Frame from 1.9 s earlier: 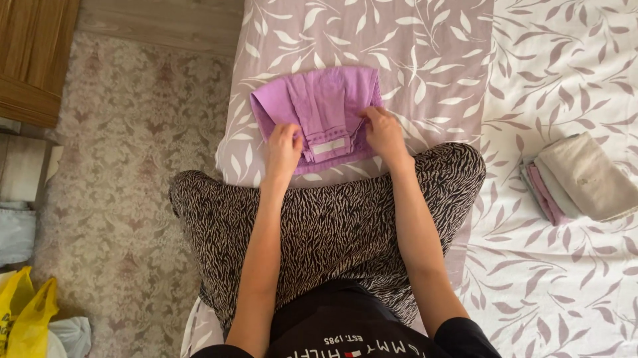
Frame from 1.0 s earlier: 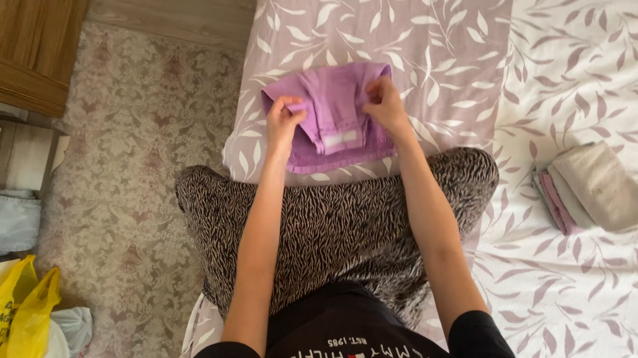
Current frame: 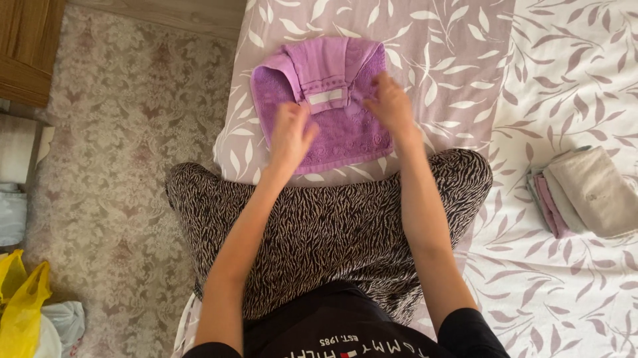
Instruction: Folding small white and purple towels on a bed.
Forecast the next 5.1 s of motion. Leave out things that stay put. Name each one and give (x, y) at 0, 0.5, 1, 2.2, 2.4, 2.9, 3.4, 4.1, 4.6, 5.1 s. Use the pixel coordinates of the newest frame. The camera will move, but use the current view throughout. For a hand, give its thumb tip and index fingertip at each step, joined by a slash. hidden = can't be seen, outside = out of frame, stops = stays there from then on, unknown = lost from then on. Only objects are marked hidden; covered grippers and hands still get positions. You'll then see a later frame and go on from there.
purple towel: (323, 105) (325, 101) (321, 89) (324, 95) (328, 100) (332, 108) (327, 110) (329, 95) (325, 101) (333, 126)
left hand: (311, 119)/(303, 96) (321, 169)/(335, 144) (290, 130)/(295, 124) (279, 75)/(267, 71) (281, 79)/(273, 80) (302, 91)/(307, 88) (284, 91)/(277, 72) (285, 78)/(271, 55) (366, 142)/(354, 96) (386, 165)/(374, 119)
right hand: (359, 98)/(370, 80) (357, 128)/(367, 98) (370, 122)/(355, 112) (371, 64)/(380, 57) (376, 63)/(380, 63) (361, 91)/(372, 80) (360, 101)/(370, 73) (371, 70)/(388, 58) (374, 95)/(379, 91) (358, 113)/(371, 99)

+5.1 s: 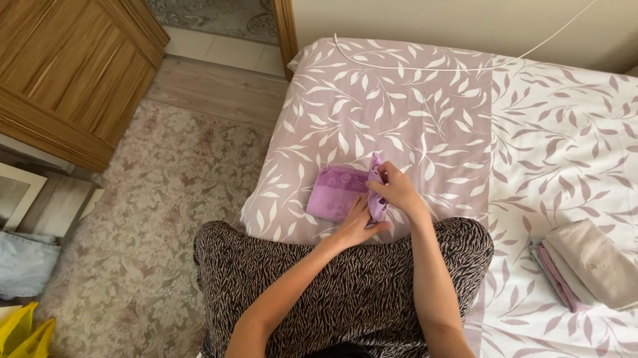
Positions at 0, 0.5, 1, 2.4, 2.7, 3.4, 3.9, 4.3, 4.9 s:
purple towel: (349, 192) (346, 197) (340, 198) (334, 214) (336, 217) (352, 205) (345, 214) (353, 201) (355, 200)
left hand: (391, 228)/(382, 191) (327, 183)/(335, 186) (326, 198)/(324, 192) (335, 204)/(313, 194) (336, 200)/(324, 193) (337, 190)/(329, 185) (334, 194)/(329, 191) (341, 193)/(332, 184) (349, 210)/(339, 187)
right hand: (369, 184)/(379, 175) (345, 185)/(349, 181) (339, 184)/(339, 179) (324, 222)/(329, 182) (329, 218)/(342, 176) (357, 207)/(360, 197) (349, 215)/(351, 203) (365, 194)/(368, 191) (363, 193)/(365, 186)

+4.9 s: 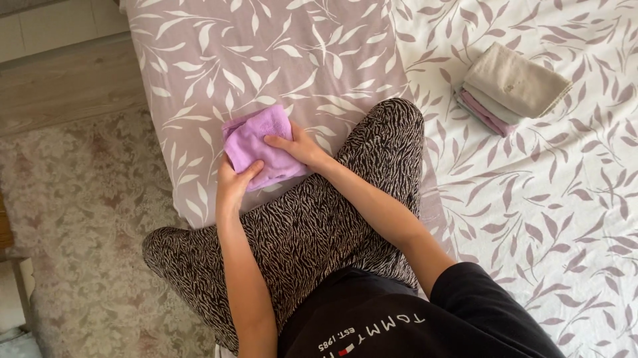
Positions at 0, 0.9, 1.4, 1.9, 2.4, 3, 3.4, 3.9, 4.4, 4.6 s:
purple towel: (264, 147) (260, 149) (255, 147) (246, 152) (242, 142) (251, 141) (251, 144) (267, 176) (270, 168) (271, 166)
left hand: (264, 162)/(243, 141) (261, 163)/(241, 143) (239, 155)/(235, 144) (219, 151)/(230, 150) (218, 148)/(221, 146) (189, 159)/(188, 159) (206, 157)/(200, 158) (230, 194)/(241, 193) (211, 157)/(215, 137) (206, 142)/(211, 133)
right hand: (266, 138)/(268, 125) (264, 140)/(266, 127) (263, 143)/(267, 124) (248, 188)/(237, 152) (255, 165)/(256, 120) (327, 107)/(324, 108) (289, 124)/(294, 96) (335, 135)/(318, 143) (290, 134)/(269, 120) (273, 125)/(265, 116)

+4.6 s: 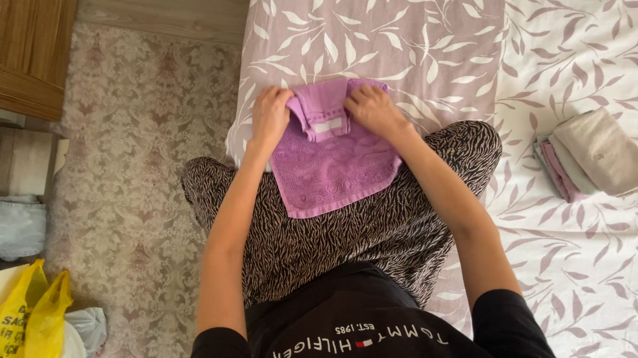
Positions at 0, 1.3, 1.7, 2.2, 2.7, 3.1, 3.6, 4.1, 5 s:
purple towel: (333, 147) (338, 158) (331, 121) (329, 117) (328, 124) (327, 121) (324, 120) (304, 131) (294, 125)
left hand: (282, 102)/(291, 94) (288, 145)/(279, 136) (282, 93)/(274, 87) (331, 159)/(329, 142) (333, 174)/(332, 167) (356, 139)/(358, 115) (350, 132)/(346, 106) (274, 113)/(292, 120) (269, 128)/(254, 121)
right hand: (351, 110)/(348, 98) (373, 124)/(380, 110) (385, 85)/(393, 72) (375, 103)/(363, 97) (379, 109)/(399, 99) (374, 122)/(393, 110) (364, 118)/(373, 106) (291, 131)/(287, 118) (291, 149)/(284, 119)

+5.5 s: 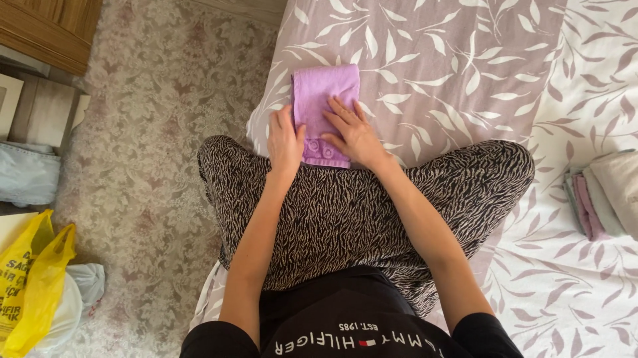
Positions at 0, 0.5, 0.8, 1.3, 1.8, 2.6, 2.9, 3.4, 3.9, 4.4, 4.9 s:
purple towel: (325, 115) (325, 115) (326, 119) (328, 123) (330, 137) (324, 144) (324, 143) (324, 139) (349, 104) (350, 109) (357, 119)
left hand: (303, 124)/(288, 106) (310, 132)/(320, 127) (312, 131)/(319, 129) (309, 137)/(319, 127) (307, 121)/(310, 109) (309, 129)/(307, 129) (289, 125)/(292, 130) (293, 128)/(295, 134) (288, 90)/(285, 87) (354, 131)/(342, 102) (355, 145)/(349, 103)
right hand: (323, 138)/(324, 111) (353, 149)/(333, 133) (350, 108)/(365, 89) (345, 130)/(335, 112) (347, 130)/(348, 126) (345, 152)/(334, 143) (350, 162)/(335, 145) (333, 159)/(328, 151) (368, 116)/(376, 105) (376, 127)/(377, 125) (363, 124)/(359, 111)

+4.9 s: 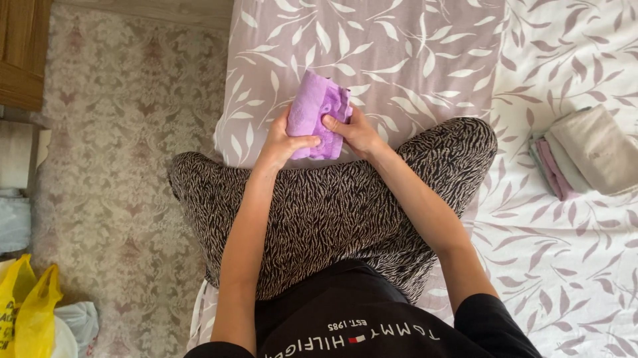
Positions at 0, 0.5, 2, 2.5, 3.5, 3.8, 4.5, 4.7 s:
purple towel: (319, 115) (374, 99) (543, 202) (533, 203) stops
cream white towel: (598, 149) (598, 149) (592, 163) (497, 106) (326, 121) (327, 118) (323, 118) (325, 105)
left hand: (321, 142)/(308, 101) (372, 131)/(356, 103) (512, 197)/(546, 182) (482, 101)/(473, 77) (300, 116)/(290, 110) (302, 122)/(302, 115) (309, 121)/(307, 116) (273, 115)/(267, 108)
right hand: (325, 120)/(321, 107) (389, 117)/(384, 104) (585, 166)/(616, 151) (530, 107)/(518, 100) (357, 115)/(363, 93) (313, 137)/(324, 114) (332, 131)/(331, 112) (384, 99)/(386, 84)

